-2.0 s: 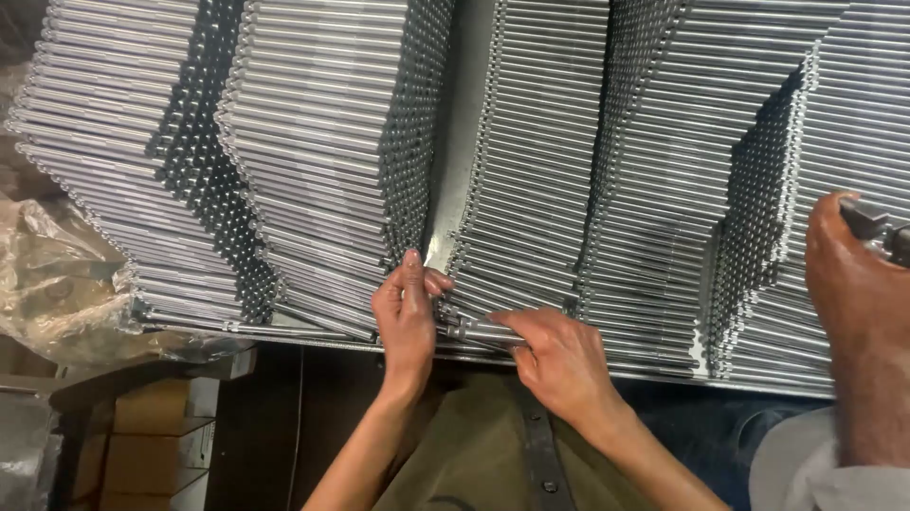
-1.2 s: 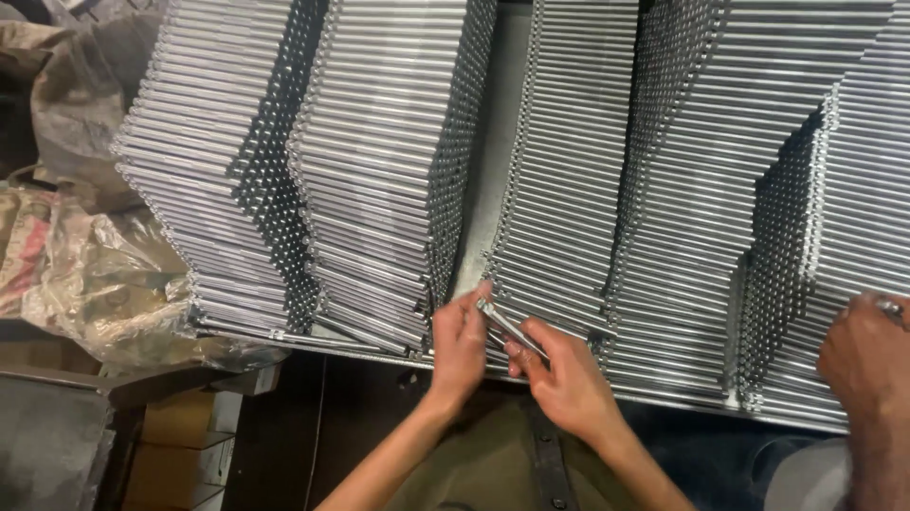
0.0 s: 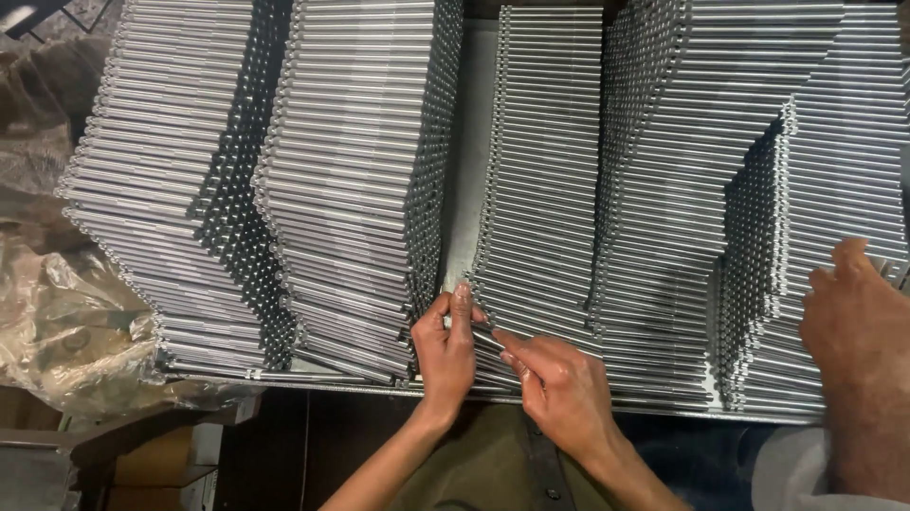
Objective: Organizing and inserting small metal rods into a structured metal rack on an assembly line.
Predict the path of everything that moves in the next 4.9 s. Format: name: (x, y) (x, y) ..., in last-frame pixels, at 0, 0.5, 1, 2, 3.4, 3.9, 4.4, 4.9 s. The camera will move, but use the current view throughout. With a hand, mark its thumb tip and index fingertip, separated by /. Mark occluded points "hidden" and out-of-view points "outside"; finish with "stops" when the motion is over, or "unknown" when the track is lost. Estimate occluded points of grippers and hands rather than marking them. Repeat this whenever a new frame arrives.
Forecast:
small metal ring gauge: (446, 322) hidden hidden hidden (470, 312) (474, 323) (469, 335) (468, 284)
bunch of steel rods: (493, 338) (491, 341) (495, 358) (525, 345) hidden hidden hidden hidden
left hand: (461, 289)/(482, 321) (464, 295)/(501, 321) (461, 306)/(488, 336) (474, 278)/(512, 314) (490, 307)/(473, 259) (490, 319)/(470, 276) (489, 327)/(479, 282) (494, 266)/(495, 267)
right hand: (517, 356)/(495, 331) (509, 356)/(490, 329) (519, 375)/(497, 342) (549, 365)/(534, 335) (562, 308)/(607, 257) (532, 272)/(559, 223) (605, 287)/(614, 256) (699, 257)/(742, 228)

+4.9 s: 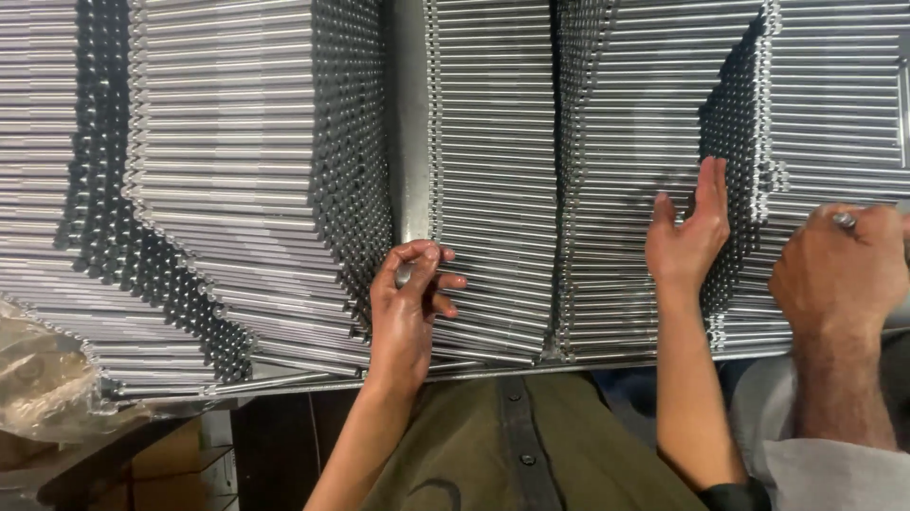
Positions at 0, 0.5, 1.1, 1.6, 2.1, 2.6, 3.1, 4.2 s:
small metal ring gauge: (404, 274) (418, 251) (417, 251) (436, 242) (421, 223) (412, 214) (420, 242) (391, 271)
single steel rod: hidden hidden hidden hidden (498, 204) (519, 178) (575, 197) (589, 222)
left hand: (429, 250)/(434, 249) (419, 222)/(420, 225) (418, 225)/(421, 230) (457, 223)/(445, 195) (442, 201)/(430, 184) (432, 186)/(434, 186) (452, 211)/(466, 202) (431, 249)/(427, 239)
right hand: (666, 198)/(711, 160) (663, 194)/(707, 171) (617, 182)/(656, 143) (574, 178)/(572, 144) (549, 206)/(557, 188) (596, 184)/(612, 178) (664, 190)/(670, 165) (713, 216)/(735, 177)

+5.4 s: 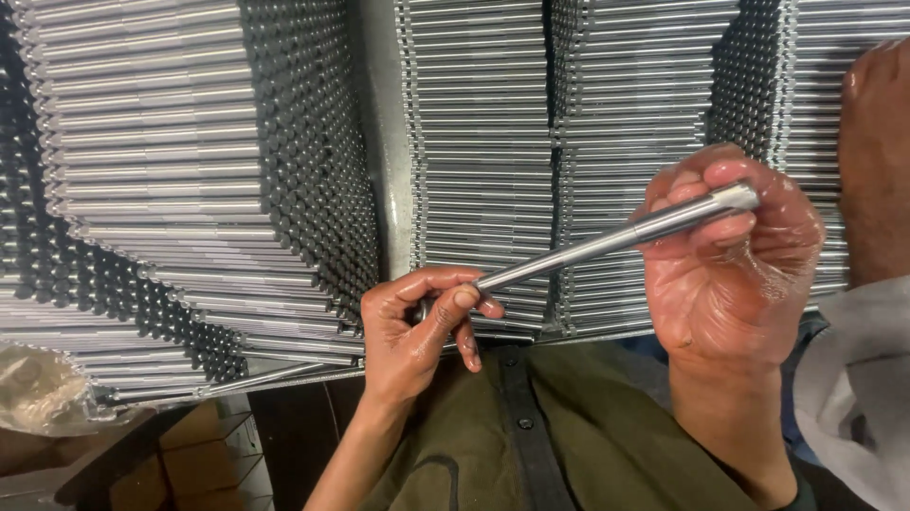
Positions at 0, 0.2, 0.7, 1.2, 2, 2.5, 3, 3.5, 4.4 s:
small metal ring gauge: (422, 308) (425, 307) (441, 344) (434, 335) (376, 235) (411, 212) (410, 221) (408, 233) (406, 343)
single steel rod: (614, 241) (608, 248) (600, 259) (588, 245) (493, 176) (478, 157) hidden hidden hidden
left hand: (471, 289)/(482, 281) (467, 289)/(484, 299) (466, 292)/(486, 339) (457, 285)/(479, 323) (412, 204)/(406, 181) (424, 195)/(402, 159) (434, 208)/(426, 159) (432, 207)/(443, 201) (390, 300)/(419, 333)
right hand: (722, 219)/(713, 178) (708, 228)/(704, 191) (696, 236)/(691, 172) (679, 216)/(662, 183) (562, 168)/(573, 142) (540, 192)/(539, 157) (472, 222)/(475, 177) (566, 163)/(569, 112) (730, 169)/(776, 129)

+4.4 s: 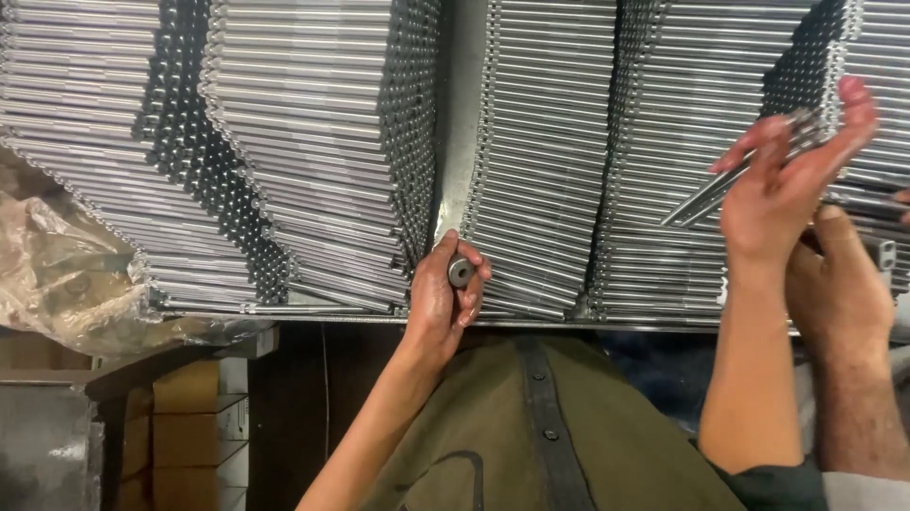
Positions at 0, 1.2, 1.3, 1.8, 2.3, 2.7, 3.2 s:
small metal ring gauge: (461, 271) (440, 279) (443, 270) (457, 261) (430, 271) (405, 280) (462, 285)
bunch of steel rods: (739, 170) (515, 89) (517, 79) (531, 291) (499, 297) (502, 288) (614, 250)
left hand: (453, 230)/(475, 262) (437, 238)/(456, 265) (439, 231)/(457, 258) (440, 211)/(468, 252) (443, 225)/(468, 270) (431, 246)/(425, 236) (482, 270)/(455, 222)
right hand: (790, 122)/(833, 88) (491, 111)/(490, 103) (497, 103)/(496, 91) (541, 303)/(542, 316) (510, 305)/(495, 295) (548, 276)/(520, 270) (611, 247)/(596, 256)

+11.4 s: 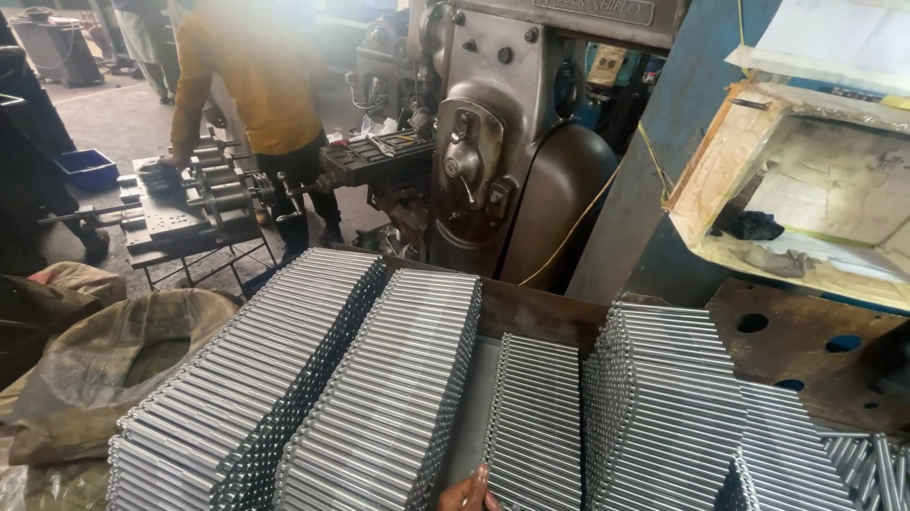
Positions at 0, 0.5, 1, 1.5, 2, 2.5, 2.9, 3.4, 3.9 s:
bunch of steel rods: hidden hidden (531, 489) (529, 431) (544, 432) (527, 450) (526, 457) outside outside

